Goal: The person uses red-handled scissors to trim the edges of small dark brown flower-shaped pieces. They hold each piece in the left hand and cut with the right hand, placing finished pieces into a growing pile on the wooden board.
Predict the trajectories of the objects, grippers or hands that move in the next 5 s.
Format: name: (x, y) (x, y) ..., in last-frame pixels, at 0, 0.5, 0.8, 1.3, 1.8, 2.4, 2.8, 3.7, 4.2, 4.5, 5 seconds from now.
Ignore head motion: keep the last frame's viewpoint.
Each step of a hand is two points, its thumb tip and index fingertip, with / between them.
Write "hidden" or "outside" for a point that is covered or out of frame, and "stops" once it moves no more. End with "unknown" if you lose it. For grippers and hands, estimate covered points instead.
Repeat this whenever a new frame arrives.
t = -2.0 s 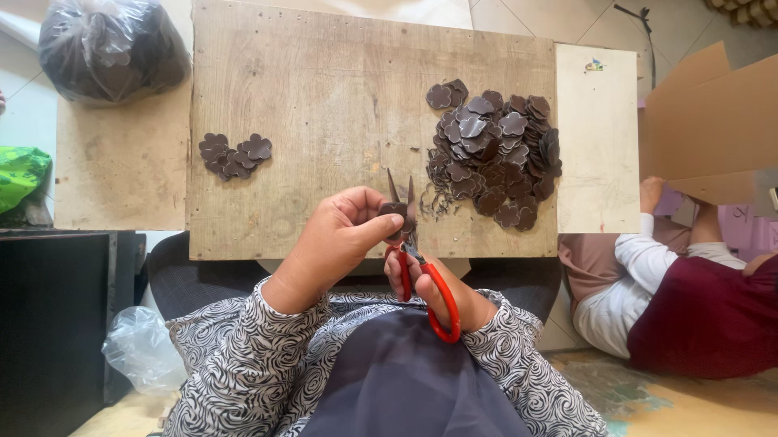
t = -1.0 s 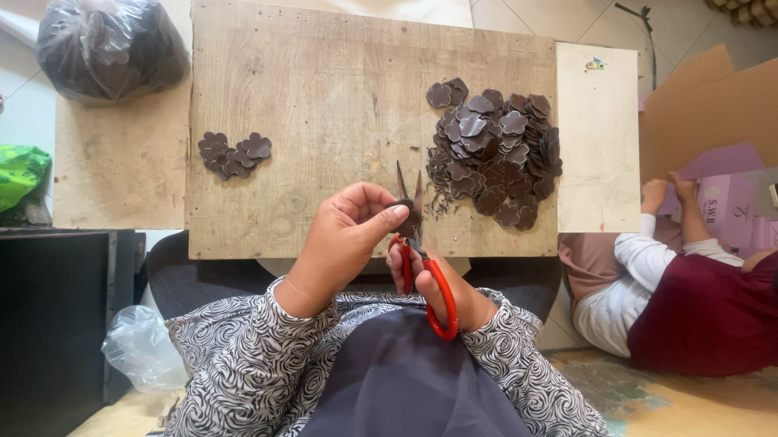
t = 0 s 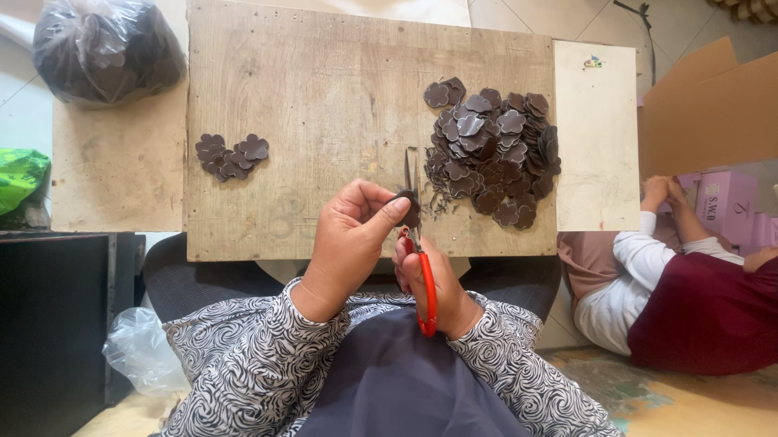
dark brown flower-shaped piece: (405, 206) (399, 207) (394, 207) (383, 201) (378, 199) (377, 200) (376, 200) (375, 190) (386, 193) stops
left hand: (400, 204)/(396, 204) (394, 204)/(391, 203) (391, 202)/(390, 199) (386, 199)/(385, 195) (386, 202)/(384, 186) (387, 204)/(386, 190) (386, 204)/(383, 192) (378, 202)/(376, 187) (390, 205)/(382, 194) stops
right hand: (411, 257)/(398, 262) (414, 258)/(400, 268) (413, 260)/(400, 271) (415, 257)/(398, 260) (406, 269)/(386, 260) (409, 263)/(392, 266) (410, 259)/(396, 270) (400, 276)/(390, 265) (401, 274)/(389, 261) (405, 270)/(387, 260) (406, 266)/(388, 262)

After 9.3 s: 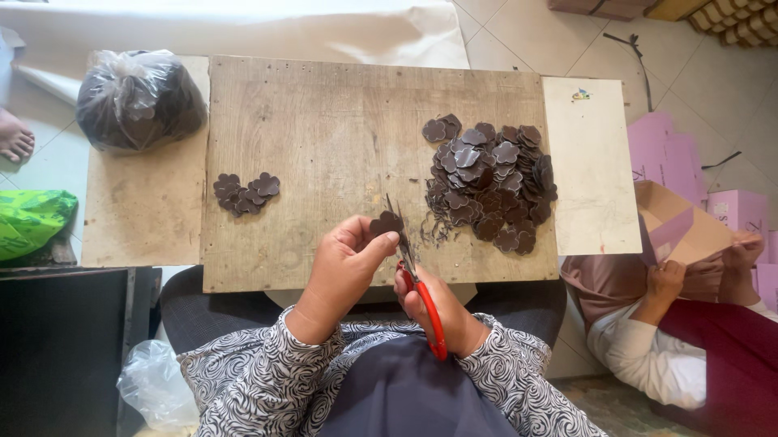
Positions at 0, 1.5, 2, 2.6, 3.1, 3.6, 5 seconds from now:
left hand: (392, 236)/(391, 234) (393, 237)/(387, 248) (393, 234)/(395, 240) (386, 237)/(382, 251) (388, 241)/(384, 249) (387, 239)/(387, 240) (393, 245)/(396, 245)
right hand: (408, 294)/(400, 292) (420, 305)/(391, 277) (419, 299)/(395, 291) (416, 298)/(405, 302) (411, 307)/(397, 297) (414, 307)/(398, 299) (422, 313)/(388, 298)

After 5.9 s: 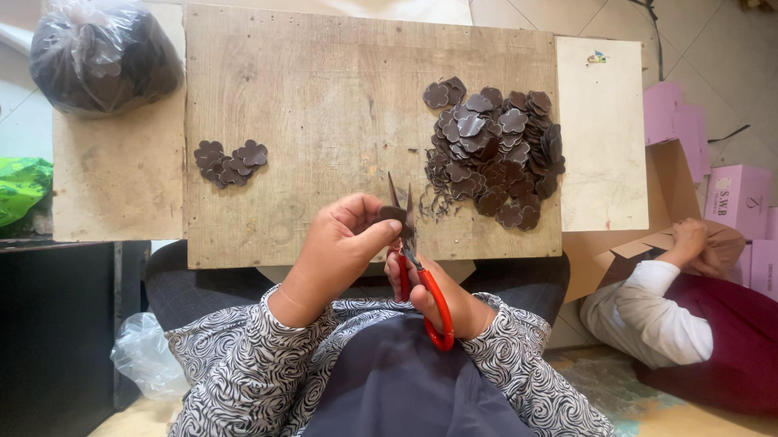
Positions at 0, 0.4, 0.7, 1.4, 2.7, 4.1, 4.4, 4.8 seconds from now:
dark brown flower-shaped piece: (393, 218) (394, 222) (402, 219) (402, 219) (394, 217) (379, 215) (376, 214) (372, 210)
left hand: (394, 225)/(395, 222) (395, 224)/(398, 224) (402, 219)/(402, 223) (400, 221)/(395, 225) (394, 217)/(392, 221) (378, 209)/(382, 210) (374, 208)/(380, 208) (371, 205)/(378, 208)
right hand: (421, 294)/(390, 276) (424, 286)/(394, 277) (417, 274)/(395, 268) (424, 281)/(396, 273) (414, 267)/(400, 275) (409, 267)/(401, 280) stops

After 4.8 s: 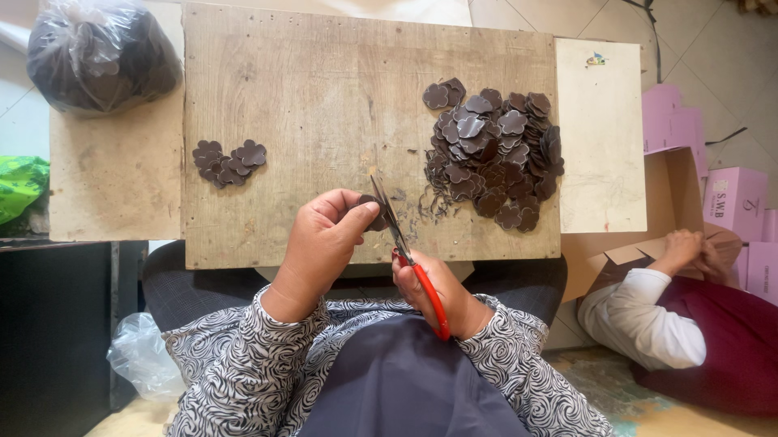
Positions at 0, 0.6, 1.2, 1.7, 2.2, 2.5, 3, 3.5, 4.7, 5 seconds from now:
left hand: (370, 206)/(378, 209) (372, 209)/(372, 201) (371, 212)/(365, 196) (382, 213)/(372, 201) (384, 213)/(374, 202) (383, 213)/(373, 202) (380, 212)/(372, 202) (376, 209)/(369, 198) (383, 223)/(374, 218) (380, 221)/(373, 217)
right hand: (405, 270)/(400, 284) (407, 268)/(397, 272) (400, 279)/(390, 274) (405, 277)/(388, 274) (404, 282)/(391, 274) (407, 277)/(393, 275) (409, 276)/(401, 281) stops

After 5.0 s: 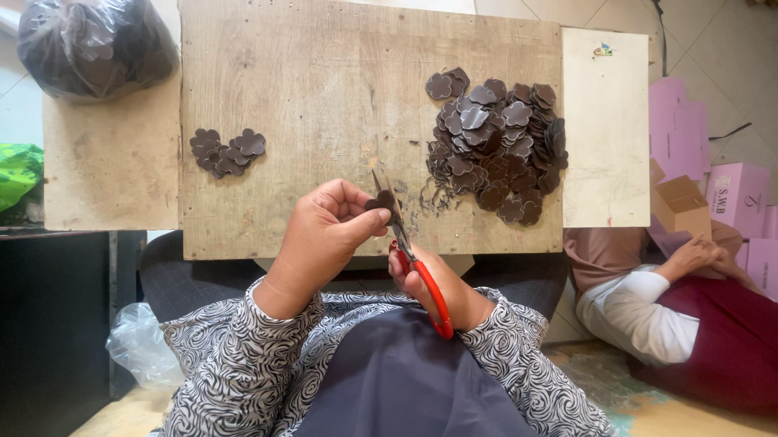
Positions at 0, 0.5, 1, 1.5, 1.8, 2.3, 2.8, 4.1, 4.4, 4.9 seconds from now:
red-handled scissors: (407, 255) (409, 257) (409, 257) (413, 256) (413, 254) (414, 251) (412, 251) (410, 248) (408, 249) (430, 231)
dark brown flower-shaped piece: (381, 206) (386, 212) (386, 212) (389, 214) (390, 214) (396, 216) (395, 217) (389, 213) (382, 214) (375, 206)
left hand: (382, 214)/(374, 209) (387, 220)/(381, 220) (384, 211)/(380, 206) (387, 213)/(388, 210) (388, 214)/(388, 211) (394, 215)/(392, 217) (392, 212)/(394, 214) (385, 207)/(388, 209) (379, 208)/(382, 211) (364, 198)/(377, 201)
right hand: (412, 277)/(398, 277) (419, 287)/(390, 278) (421, 284)/(385, 272) (427, 285)/(383, 268) (423, 281)/(384, 263) (423, 280)/(384, 257) (422, 280)/(385, 253) (410, 266)/(394, 271) (406, 266)/(396, 274) (412, 239)/(414, 248)

